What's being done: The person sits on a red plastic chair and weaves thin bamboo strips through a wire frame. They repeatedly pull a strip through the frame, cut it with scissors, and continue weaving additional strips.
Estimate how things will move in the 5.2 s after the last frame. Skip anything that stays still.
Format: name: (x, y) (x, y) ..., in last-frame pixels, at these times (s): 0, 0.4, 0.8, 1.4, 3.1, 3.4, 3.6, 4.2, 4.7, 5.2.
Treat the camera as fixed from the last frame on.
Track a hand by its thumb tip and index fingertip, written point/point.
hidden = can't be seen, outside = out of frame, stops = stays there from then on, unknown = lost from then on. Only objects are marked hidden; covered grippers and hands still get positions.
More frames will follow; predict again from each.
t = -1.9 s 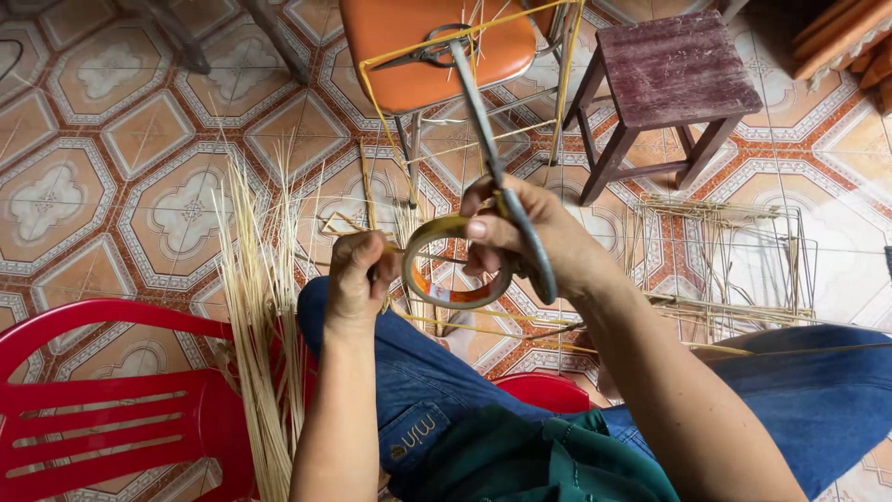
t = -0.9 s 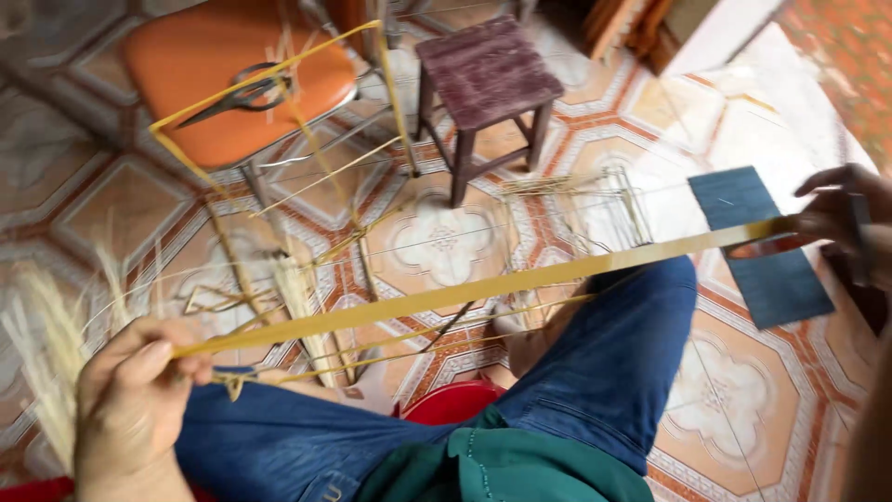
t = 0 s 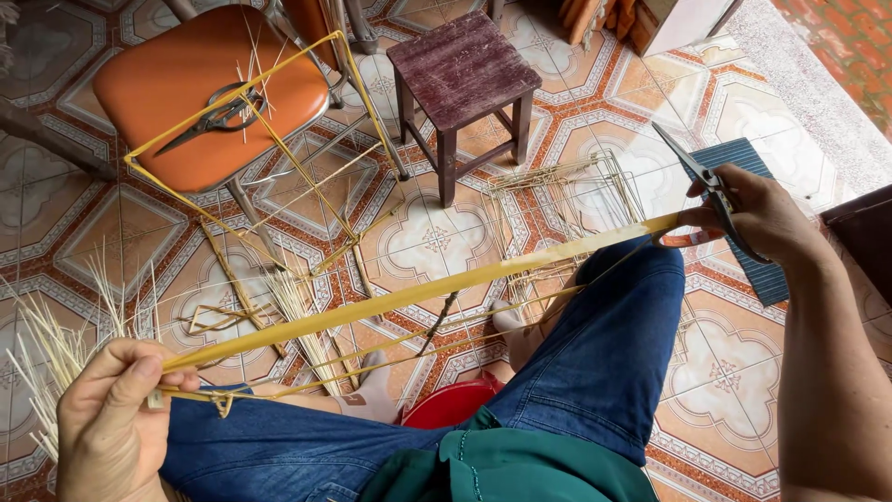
roll of yellow tape: (693, 227) (699, 223) (689, 225) (691, 229) (705, 211) (685, 217) (676, 220) (350, 340) (638, 238) (656, 242)
large silver-bladed scissors: (711, 184) (724, 172) (705, 177) (689, 179) (783, 147) (710, 170) (651, 187) (396, 265) (661, 203) (695, 191)
rectangular bamboo frame: (449, 300) (444, 303) (446, 297) (451, 285) (402, 311) (428, 292) (446, 290) (437, 344) (439, 337) (468, 317)
left hand: (146, 363)/(161, 369) (144, 366)/(162, 368) (164, 355)/(172, 338) (419, 278)/(410, 276) (647, 218)/(625, 231) (631, 249)/(630, 242) (452, 329)/(474, 324) (281, 400)/(314, 385) (280, 412)/(290, 402) (291, 379)/(297, 383)
right hand: (687, 219)/(694, 196) (698, 213)/(701, 193) (691, 206)/(688, 191) (682, 212)/(670, 199) (736, 187)/(729, 164) unknown

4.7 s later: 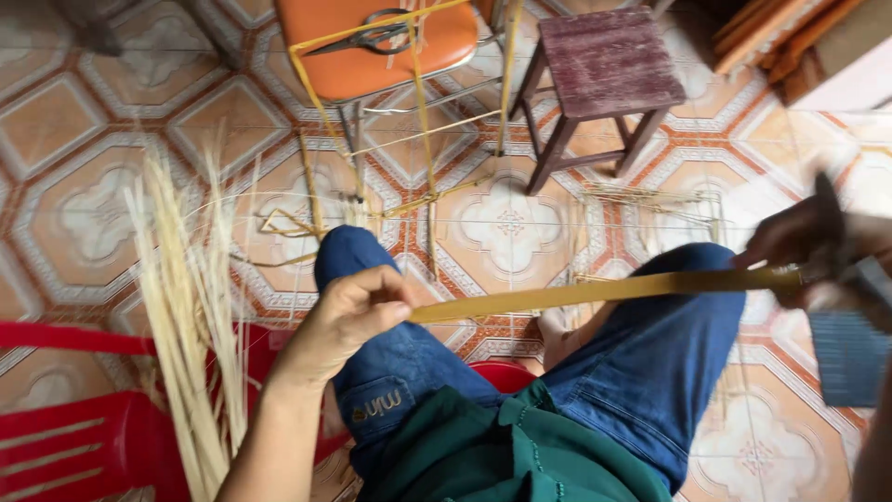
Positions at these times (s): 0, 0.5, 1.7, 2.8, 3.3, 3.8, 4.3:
roll of yellow tape: (794, 279) (799, 291) (796, 274) (832, 257) (839, 282) (847, 297) (848, 284)
large silver-bladed scissors: (840, 251) (872, 253) (818, 233) outside (808, 381) (762, 322) (744, 306)
rectangular bamboo frame: (571, 300) (589, 294) (584, 281) (566, 286) (560, 282) stops
left hand: (403, 313)/(410, 308) (414, 289)/(413, 295) (633, 281)/(644, 249) (767, 272)/(797, 258) (770, 273)/(804, 256) (772, 278)/(810, 266) (777, 271)/(805, 256)
right hand: (858, 284)/(803, 247) (823, 291)/(824, 258) (789, 269)/(812, 255) (841, 286)/(891, 237) (776, 411)/(808, 355) (739, 364)/(757, 305) (717, 346)/(750, 298)

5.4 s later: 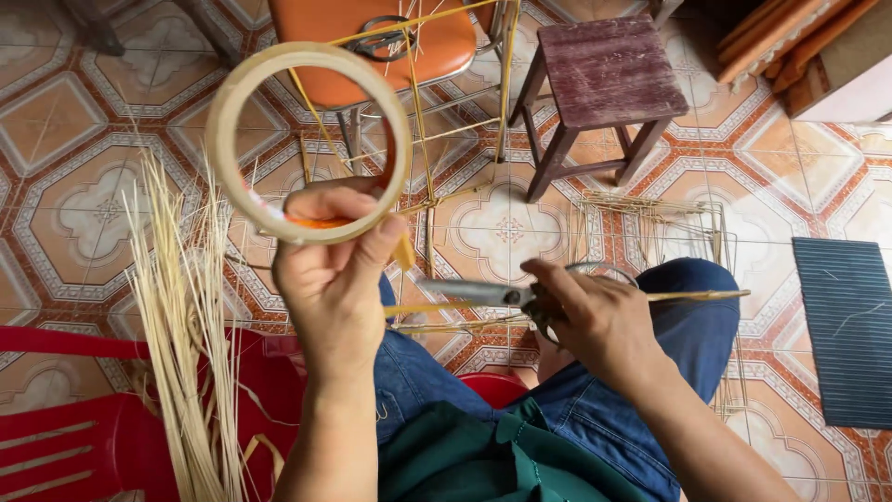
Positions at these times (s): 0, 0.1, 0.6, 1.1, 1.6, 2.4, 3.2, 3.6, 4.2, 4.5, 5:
roll of yellow tape: (308, 142) (293, 164) (354, 192) (528, 342) (483, 290) (494, 194) (471, 190) (463, 206) (467, 220) (465, 221) (469, 194)
large silver-bladed scissors: (516, 297) (498, 286) (521, 295) (504, 155) (390, 109) hidden hidden (620, 259) (636, 260) (629, 261) (722, 238)
rectangular bamboo frame: (544, 310) (542, 307) (546, 314) (541, 208) (452, 165) (409, 93) stops
rectangular bamboo frame: hidden hidden hidden hidden hidden hidden hidden (640, 278) (640, 278) (635, 271) (689, 254)
left hand: (400, 223)/(375, 213) (384, 237)/(357, 226) (409, 264)/(392, 252) (526, 400)/(516, 378) (493, 326)/(483, 318) (499, 227)/(496, 222) (482, 221)/(477, 215) (473, 233)/(468, 228) (475, 245)/(471, 236) (474, 246)/(469, 238) (480, 221)/(476, 214)
right hand: (541, 308)/(529, 268) (522, 295)/(511, 259) (547, 314)/(524, 273) (524, 160)/(508, 130) (409, 107)/(395, 89) (609, 124)/(627, 108) (694, 184)/(702, 188) (609, 257)/(620, 262) (623, 268)/(639, 264) (622, 270)/(635, 266) (695, 246)/(709, 241)

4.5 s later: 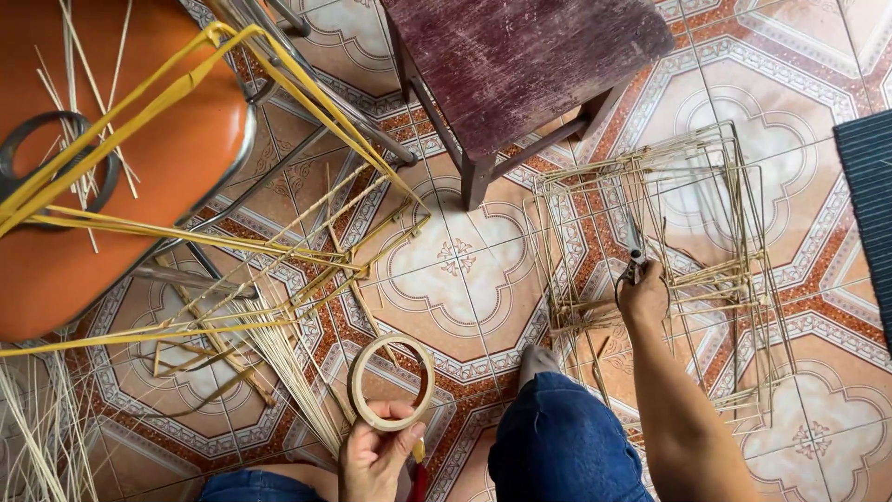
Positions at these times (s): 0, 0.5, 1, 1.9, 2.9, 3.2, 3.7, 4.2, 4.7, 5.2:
roll of yellow tape: (392, 382) (375, 384) outside outside outside outside outside outside outside outside
large silver-bladed scissors: (636, 261) (788, 280) (673, 376) outside outside outside outside outside outside outside
rectangular bamboo frame: (644, 261) (729, 282) (674, 357) outside outside outside outside outside outside outside
left hand: (416, 429)/(406, 412) (406, 433)/(398, 415) outside outside outside outside outside outside outside outside
right hand: (628, 277)/(645, 266) (743, 292)/(766, 288) unknown

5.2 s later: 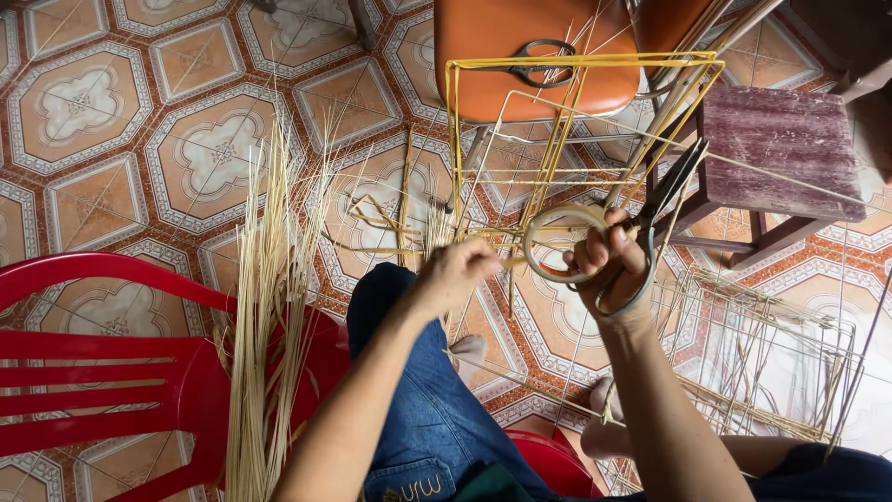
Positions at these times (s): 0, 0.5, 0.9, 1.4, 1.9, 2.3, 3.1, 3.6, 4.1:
roll of yellow tape: (564, 244) (534, 250) (538, 249) (540, 248) (589, 265) outside (858, 374) (841, 375) (829, 367)
large silver-bladed scissors: (641, 223) (596, 242) (600, 238) (603, 233) (654, 238) outside outside outside outside
rectangular bamboo frame: (658, 279) (659, 278) (660, 279) (664, 279) (676, 280) (660, 282) (686, 287) (638, 279) (625, 275)
left hand: (497, 262)/(496, 270) (454, 209)/(450, 215) (458, 217)/(461, 214) (456, 214)/(460, 211) (461, 212)/(463, 215) (448, 208)/(446, 213) (468, 206)/(448, 205) (611, 278)/(598, 273) (704, 305)/(725, 296)
right hand: (626, 228)/(615, 218) (562, 248)/(566, 235) (569, 246)/(574, 231) (569, 244)/(569, 232) (627, 260)/(618, 238) outside (871, 358)/(887, 353) (863, 358)/(870, 347) (856, 359)/(862, 346)

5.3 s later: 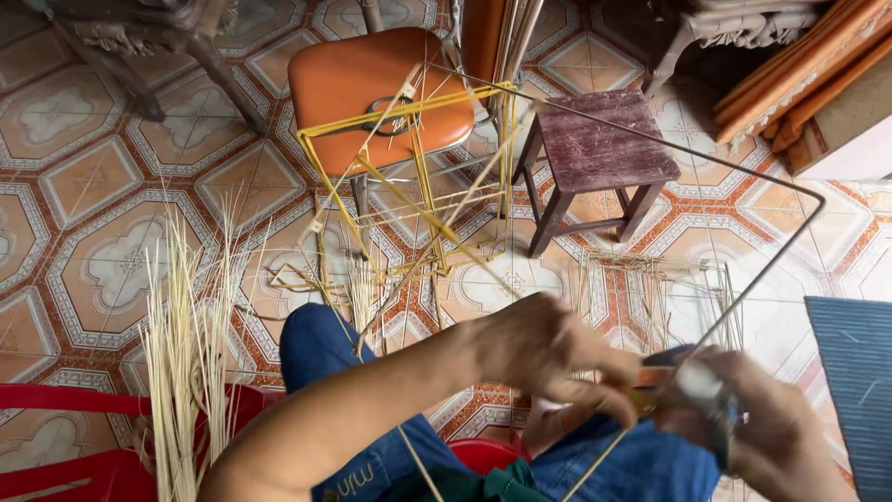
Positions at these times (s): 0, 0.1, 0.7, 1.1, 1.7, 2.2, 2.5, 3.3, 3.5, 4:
roll of yellow tape: (644, 390) (634, 423) (632, 449) (638, 369) (567, 373) (518, 389) (510, 411) (659, 418) (658, 417) (649, 414)
large silver-bladed scissors: (711, 397) (700, 453) outside (623, 361) (582, 331) (554, 376) (560, 404) (688, 403) (683, 397) (711, 387)
rectangular bamboo frame: (509, 286) (488, 308) (488, 355) (471, 369) (446, 352) (436, 362) (438, 358) (468, 357) (475, 360) (487, 368)
left hand: (628, 431)/(617, 394) (590, 457)/(580, 410) (552, 463)/(565, 451) (519, 384)/(562, 367) (512, 372)/(509, 369) (467, 376)/(486, 369) (468, 393)/(476, 381) (466, 377)/(464, 354) (497, 391)/(494, 373) (619, 406)/(588, 403)
right hand: (685, 438)/(687, 379) (650, 472)/(664, 424) outside/(661, 444) (618, 411)/(611, 349) (585, 383)/(572, 340) (546, 420)/(542, 380) (535, 459)/(532, 402) (656, 430)/(676, 400) (653, 424)/(672, 395) (681, 427)/(679, 392)

